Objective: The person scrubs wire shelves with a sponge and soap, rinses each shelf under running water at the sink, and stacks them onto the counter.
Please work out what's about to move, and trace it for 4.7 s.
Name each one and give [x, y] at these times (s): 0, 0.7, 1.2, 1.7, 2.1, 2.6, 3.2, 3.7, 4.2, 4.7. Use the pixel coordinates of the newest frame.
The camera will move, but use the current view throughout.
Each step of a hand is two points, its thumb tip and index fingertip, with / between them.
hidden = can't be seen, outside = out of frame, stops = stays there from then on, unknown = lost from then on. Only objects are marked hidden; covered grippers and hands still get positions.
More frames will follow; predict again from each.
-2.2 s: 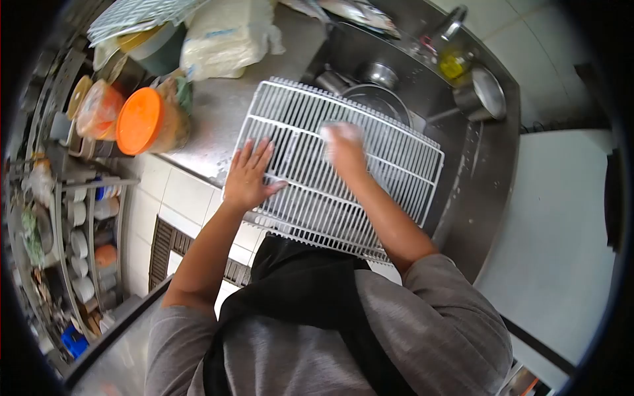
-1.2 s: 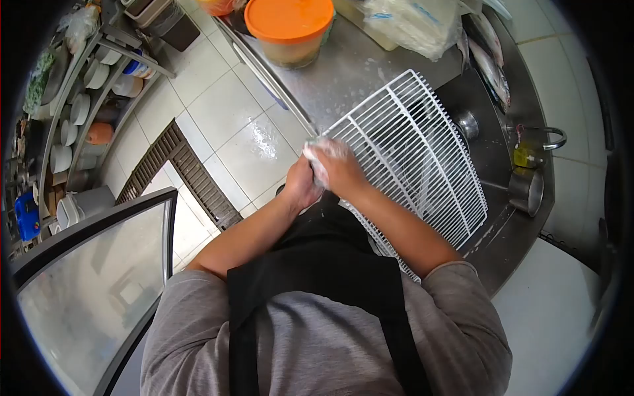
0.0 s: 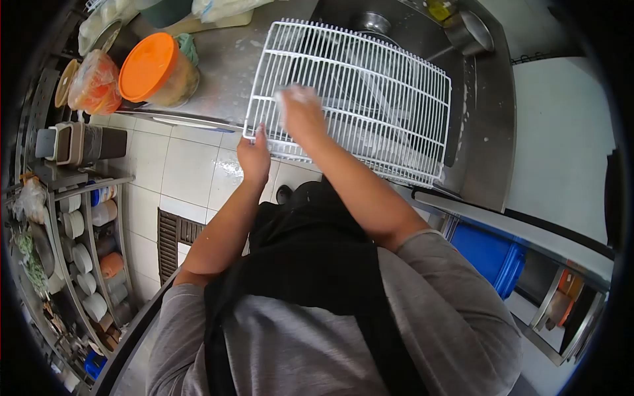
white wire shelf: [352, 99] [355, 101] [355, 102] [359, 100] [346, 96] [345, 99] [343, 92] [341, 97] [350, 104] [362, 112]
soapy sponge: [292, 102] [273, 136] [361, 154] [453, 110] [391, 41] [271, 26] [246, 107] [262, 144] [389, 182] [429, 189]
left hand: [262, 127]/[262, 132] [254, 124]/[261, 138] [254, 123]/[257, 141] [255, 121]/[257, 145] [255, 123]/[261, 142] [254, 124]/[259, 134] [243, 128]/[260, 136] [247, 129]/[265, 133] [259, 125]/[277, 142] [258, 124]/[270, 137]
right hand: [298, 107]/[296, 98] [278, 143]/[277, 135] [363, 158]/[362, 147] [450, 112]/[454, 107] [387, 44]/[387, 35] [270, 34]/[266, 31] [245, 105]/[236, 97] [267, 131]/[262, 118] [389, 186]/[387, 169] [421, 194]/[425, 178]

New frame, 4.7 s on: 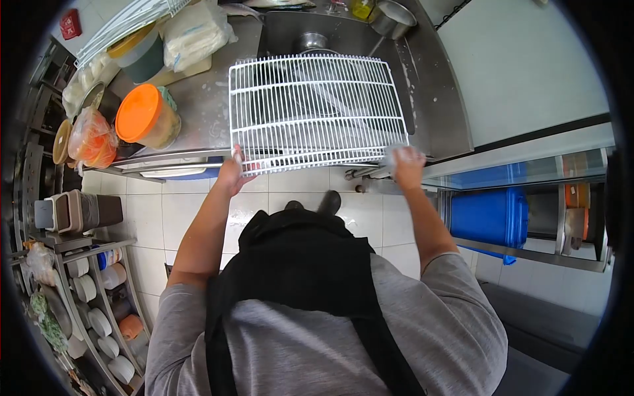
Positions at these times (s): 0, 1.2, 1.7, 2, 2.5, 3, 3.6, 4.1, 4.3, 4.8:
white wire shelf: [317, 111] [371, 27] outside outside outside outside outside outside [320, 11] [304, 34]
soapy sponge: [398, 157] [455, 16] [466, 9] outside outside [386, 50] [400, 38] [407, 43] [414, 8] [395, 11]
left hand: [237, 144]/[250, 155] [267, 67]/[253, 86] outside outside outside unknown
right hand: [392, 165]/[391, 149] [457, 19]/[457, 3] outside/[478, 2] outside outside [377, 41]/[389, 33] [393, 30]/[408, 25] [409, 34]/[419, 32] outside [338, 25]/[339, 13]

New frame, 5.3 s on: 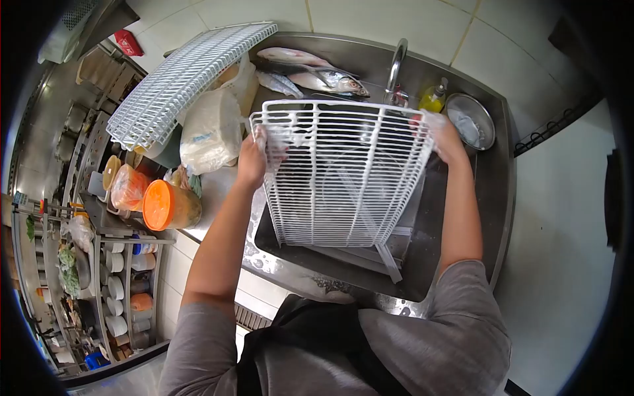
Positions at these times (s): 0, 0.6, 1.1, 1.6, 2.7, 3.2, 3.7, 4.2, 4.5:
white wire shelf: [342, 176] [370, 195] [361, 195] [369, 194] [376, 191] [399, 192] [423, 188] [431, 190] [419, 183]
left hand: [259, 126]/[274, 131] [344, 136]/[352, 141] [353, 127]/[358, 131] [360, 124]/[361, 129] [385, 113]/[385, 117] [405, 105]/[399, 107] [404, 113]/[398, 114] [385, 129]/[383, 125] [393, 112]/[390, 108]
right hand: [423, 109]/[412, 118] [369, 107]/[360, 107] [363, 102]/[355, 106] [369, 101]/[361, 107] [384, 125]/[381, 132] [420, 103]/[419, 118] [451, 82]/[452, 100] [465, 74]/[465, 92] [465, 78]/[464, 95]

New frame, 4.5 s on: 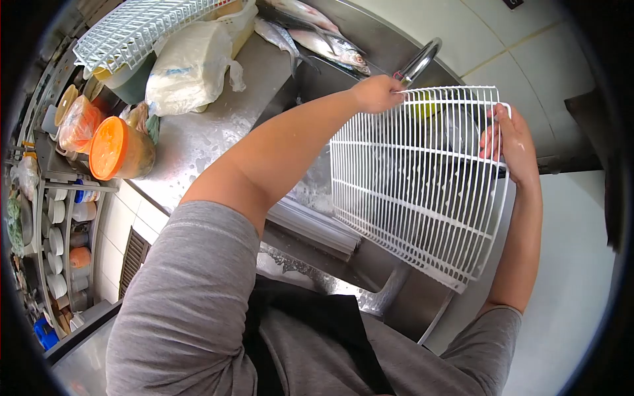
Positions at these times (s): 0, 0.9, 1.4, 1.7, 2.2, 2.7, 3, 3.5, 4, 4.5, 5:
white wire shelf: [414, 180] [347, 165] [324, 151] [323, 150] [319, 145] [309, 147] [295, 138] [295, 136] [295, 139] [282, 125] [289, 97]
left hand: [404, 102]/[399, 97] [349, 85]/[347, 100] [291, 79]/[295, 96] [278, 82]/[286, 99] [248, 79]/[262, 96] [227, 96]/[248, 107] [215, 94]/[235, 106] [214, 97]/[234, 106] [217, 95]/[238, 105] [190, 94]/[215, 101] [159, 108]/[190, 107]
right hand: [500, 105]/[489, 117] [363, 77]/[365, 95] [378, 79]/[369, 82] [387, 81]/[374, 86] [388, 72]/[379, 71] [393, 73]/[389, 67] [392, 68]/[393, 64] [400, 76]/[398, 70] [400, 73]/[395, 66] [395, 74]/[394, 70] [386, 71]/[372, 77]

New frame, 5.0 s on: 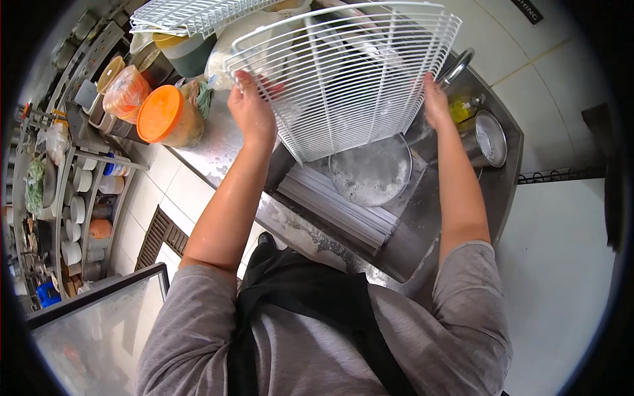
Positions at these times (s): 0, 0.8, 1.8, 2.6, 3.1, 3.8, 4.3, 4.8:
white wire shelf: [347, 84] [312, 78] [342, 138] [339, 122] [323, 132] [346, 148] [343, 146] [409, 158]
left hand: [238, 71]/[263, 78] [177, 126]/[204, 100] [254, 139]/[270, 133] [246, 137]/[263, 125] [211, 158]/[231, 143] [262, 160]/[280, 150] [244, 158]/[262, 148] [321, 129]/[322, 140]
right hand: [427, 73]/[414, 78] [432, 101]/[415, 98] [410, 99]/[401, 101] [415, 86]/[406, 87] [411, 97]/[419, 100] [388, 99]/[403, 91] [430, 128]/[428, 135] [508, 177]/[500, 175]

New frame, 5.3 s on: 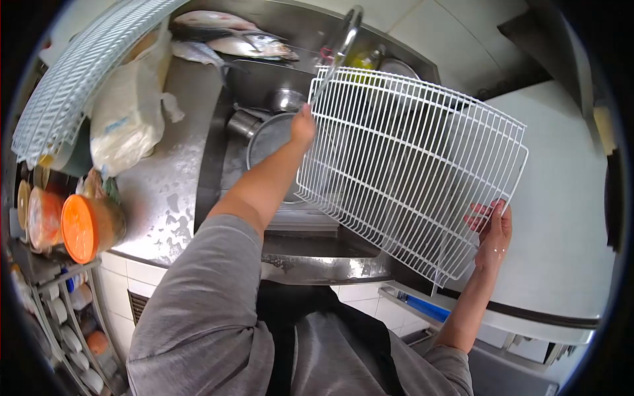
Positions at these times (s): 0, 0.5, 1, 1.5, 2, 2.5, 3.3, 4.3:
white wire shelf: [408, 166] [419, 159] [409, 158] [407, 165] [385, 181] [322, 154] [207, 148] [210, 139]
left hand: [304, 103]/[307, 114] [309, 103]/[313, 109] [306, 91]/[300, 96] [336, 77]/[322, 76] [331, 84]/[314, 89] [229, 92]/[231, 78] [112, 239]/[111, 201] [140, 280]/[140, 229]
right hand: [501, 203]/[491, 200] [496, 230]/[487, 227] [485, 233]/[478, 228] [461, 252]/[453, 246] [446, 256]/[438, 253] [414, 206]/[403, 204] [321, 93]/[305, 99] [338, 81]/[324, 84]

